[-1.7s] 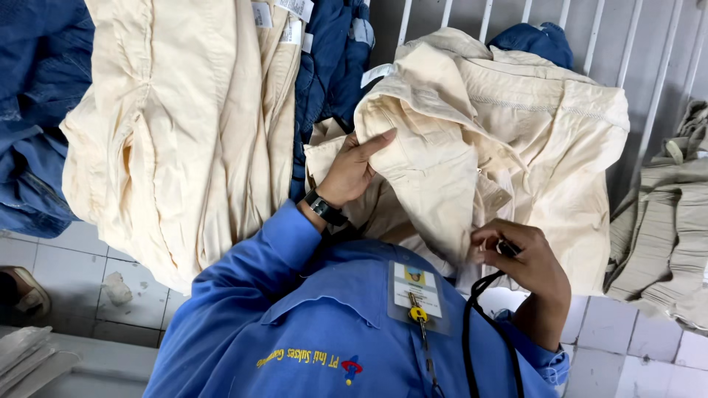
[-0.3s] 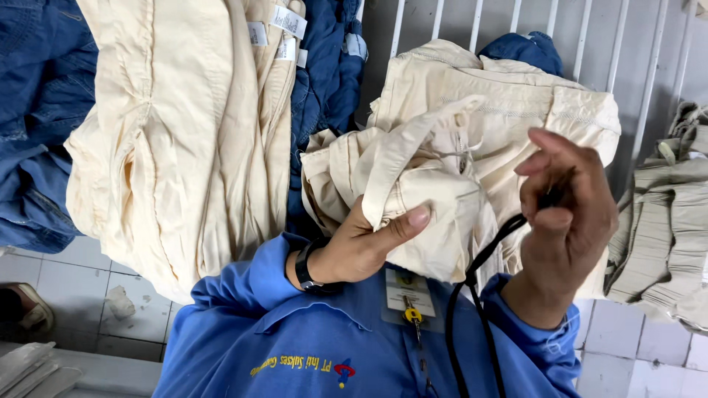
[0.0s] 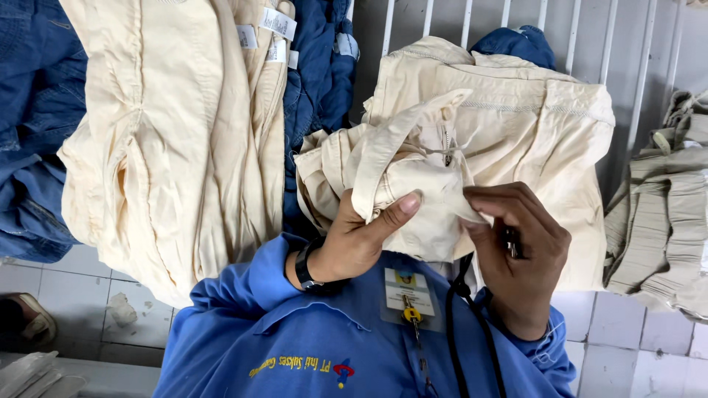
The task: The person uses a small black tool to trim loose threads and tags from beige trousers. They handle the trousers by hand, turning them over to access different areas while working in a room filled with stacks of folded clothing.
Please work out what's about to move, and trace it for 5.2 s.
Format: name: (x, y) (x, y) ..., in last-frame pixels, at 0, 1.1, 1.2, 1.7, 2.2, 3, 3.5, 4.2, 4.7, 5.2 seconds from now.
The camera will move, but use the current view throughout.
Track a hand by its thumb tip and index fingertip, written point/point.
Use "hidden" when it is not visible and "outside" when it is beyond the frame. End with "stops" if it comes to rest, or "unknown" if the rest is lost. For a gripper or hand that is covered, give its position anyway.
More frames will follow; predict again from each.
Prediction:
black thread snips: (512, 240) (535, 267) (522, 249) (479, 251) (479, 248) (496, 253) (535, 281) (465, 246) (478, 258) (493, 271)
beige trousers: (404, 188) (401, 196) (401, 197) (401, 198) (402, 197) (402, 199) (402, 199) (396, 197) (373, 188) (371, 220)
left hand: (417, 208)/(428, 183) (444, 229)/(444, 223) (440, 228)/(438, 220) (441, 225)/(438, 222) (447, 228)/(449, 223) (447, 233)/(451, 238) (437, 225)/(438, 233) (429, 221)/(429, 226) (429, 217)/(431, 195) (398, 233)/(396, 237)
right hand: (459, 220)/(469, 210) (469, 243)/(483, 246) (505, 285)/(496, 208) (455, 265)/(479, 235) (462, 255)/(480, 240) (465, 248)/(486, 240) (474, 250)/(481, 259) (445, 253)/(463, 233) (321, 239)/(314, 220) (478, 307)/(483, 217)

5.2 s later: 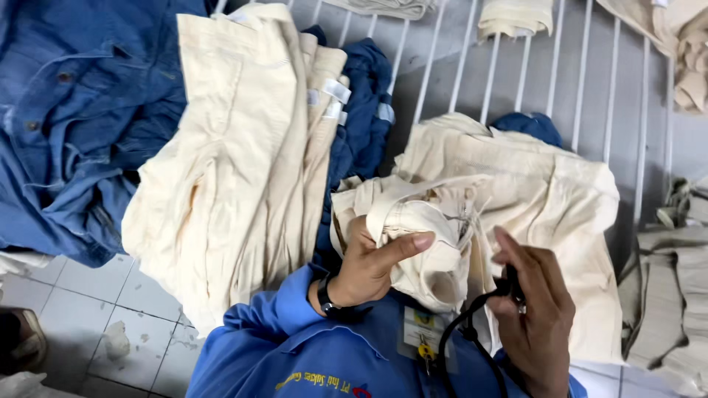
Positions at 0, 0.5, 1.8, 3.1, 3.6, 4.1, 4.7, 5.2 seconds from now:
black thread snips: (512, 282) (477, 280) hidden (523, 250) (488, 292) (511, 269) (520, 258) (468, 267)
beige trousers: (409, 232) (424, 225) (451, 211) (424, 215) (425, 216) (424, 218) (427, 219) (429, 223)
left hand: (431, 244)/(429, 248) (450, 267)/(444, 271) (461, 221)/(469, 226) (442, 257)/(443, 258) (434, 243)/(445, 239) (444, 276)/(444, 250) (433, 273)/(428, 262) (433, 280)/(441, 256)
right hand: (500, 309)/(502, 239) (465, 286)/(483, 273) (513, 192)/(527, 168) (490, 255)/(500, 222) (448, 262)/(456, 261) (474, 267)/(471, 248) (522, 293)/(493, 250) (462, 279)/(466, 254)

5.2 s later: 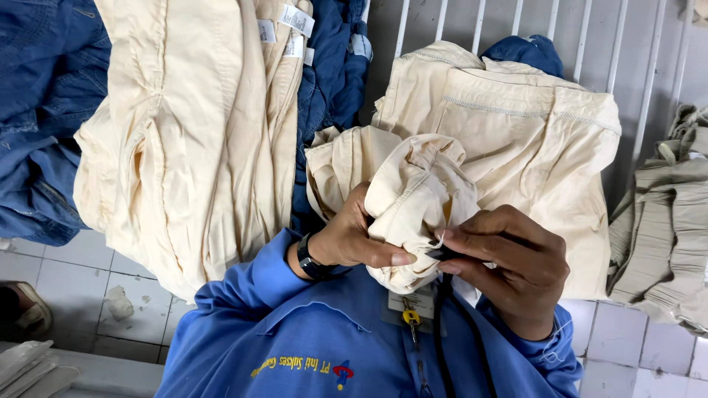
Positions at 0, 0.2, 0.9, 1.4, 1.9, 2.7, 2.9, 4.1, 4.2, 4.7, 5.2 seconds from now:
black thread snips: (451, 253) (451, 253) (507, 181) (502, 227) (663, 159) (539, 237) (523, 249) (505, 191) (519, 185) (538, 181) (561, 194)
beige trousers: (407, 199) (407, 200) (419, 186) (421, 188) (477, 212) (419, 170) (415, 177) (431, 170) (431, 176) (408, 171) (437, 158)
left hand: (411, 266)/(421, 237) (409, 267)/(419, 237) (406, 215)/(420, 208) (411, 217)/(430, 214) (428, 278)/(455, 241) (313, 210)/(308, 221) (365, 257)/(355, 272) (467, 290)/(438, 295) (452, 300)/(438, 283) (450, 232)/(447, 220) (442, 204)/(447, 181)
right hand: (444, 266)/(449, 237) (445, 267)/(450, 242) (455, 176)/(479, 144) (487, 233)/(506, 214) (573, 163)/(598, 142) (532, 244)/(533, 235) (511, 247)/(514, 246) (500, 199)/(502, 183) (511, 193)/(514, 176) (529, 185)/(538, 165) (554, 201)/(563, 179)

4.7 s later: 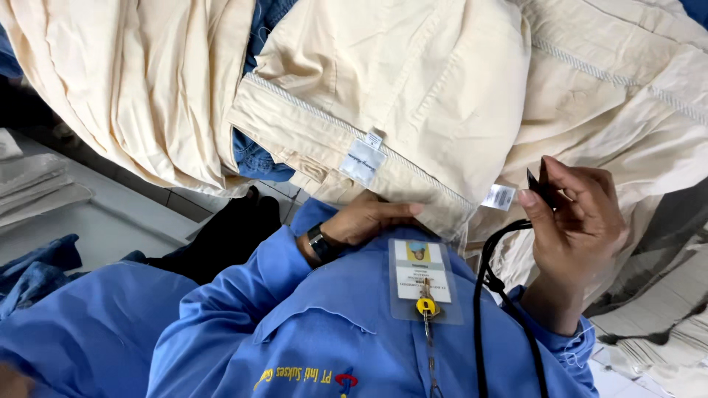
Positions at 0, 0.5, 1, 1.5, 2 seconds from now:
black thread snips: (543, 190) (559, 223) (544, 226) (499, 142) outside
beige trousers: (393, 111) (408, 113) (397, 117) (265, 164) (464, 170)
left hand: (410, 208)/(420, 188) (383, 183)/(416, 148) (297, 148)/(355, 112) outside/(72, 105) (37, 62)/outside
right hand: (527, 191)/(556, 167) (544, 228)/(574, 205) (519, 233)/(552, 204) (482, 139)/(475, 133) outside/(652, 140)

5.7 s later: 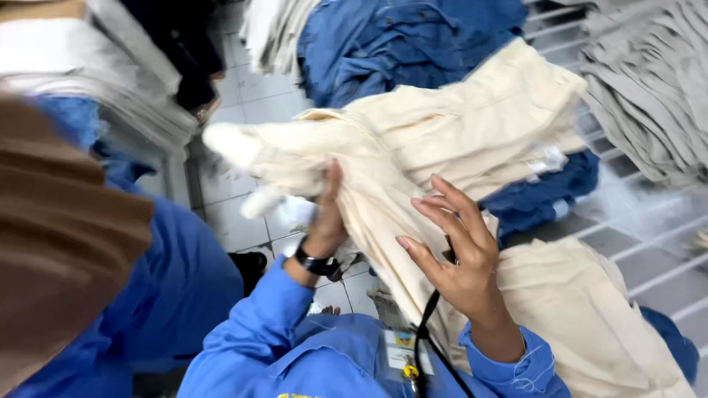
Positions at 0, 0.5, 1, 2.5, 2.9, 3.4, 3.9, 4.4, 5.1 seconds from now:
black thread snips: (454, 250) (420, 285) (515, 302) (606, 373) outside outside outside (538, 385) outside
beige trousers: (354, 188) (393, 143) (439, 90) (529, 183) stops
beige trousers: (570, 315) (570, 315) (570, 315) (570, 315) outside outside outside outside outside
right hand: (398, 251)/(410, 217) (405, 296)/(406, 263) (491, 304)/(509, 284) (573, 342)/(630, 367) (588, 371)/(579, 378) outside outside (514, 370)/(534, 351) outside

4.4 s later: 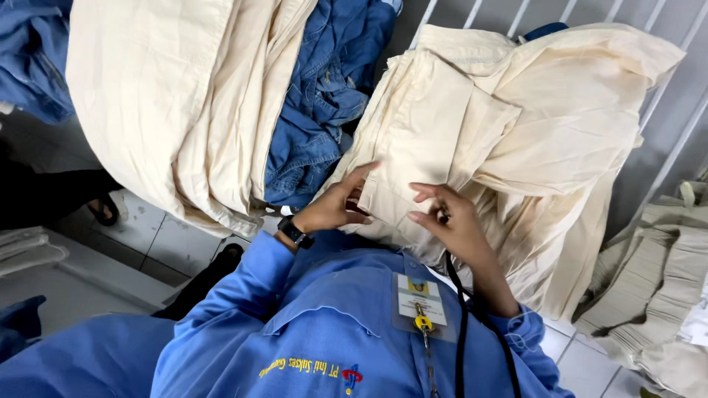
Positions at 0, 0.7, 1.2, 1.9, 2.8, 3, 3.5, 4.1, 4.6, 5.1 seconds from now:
black thread snips: (441, 216) (479, 276) (645, 168) outside (625, 236) (536, 259) outside (467, 215) (496, 230) (572, 264)
beige trousers: (520, 133) (541, 169) (570, 152) (588, 152) (539, 133) (545, 151) (587, 152) (521, 118) (511, 109) (556, 99)
left hand: (372, 222)/(377, 170) (424, 259)/(420, 238) (385, 168)/(382, 157) (455, 248)/(430, 222) outside/(230, 47) (419, 88)/(403, 27) (514, 264)/(493, 256) (449, 174)/(457, 175) (447, 233)/(473, 149) (402, 171)/(442, 160)
right hand: (416, 220)/(421, 188) (424, 276)/(464, 241) (588, 167)/(596, 161) (702, 124)/outside (601, 220)/(619, 209) (512, 258)/(533, 260) outside (443, 232)/(465, 190) (493, 209)/(479, 194) (563, 241)/(550, 213)

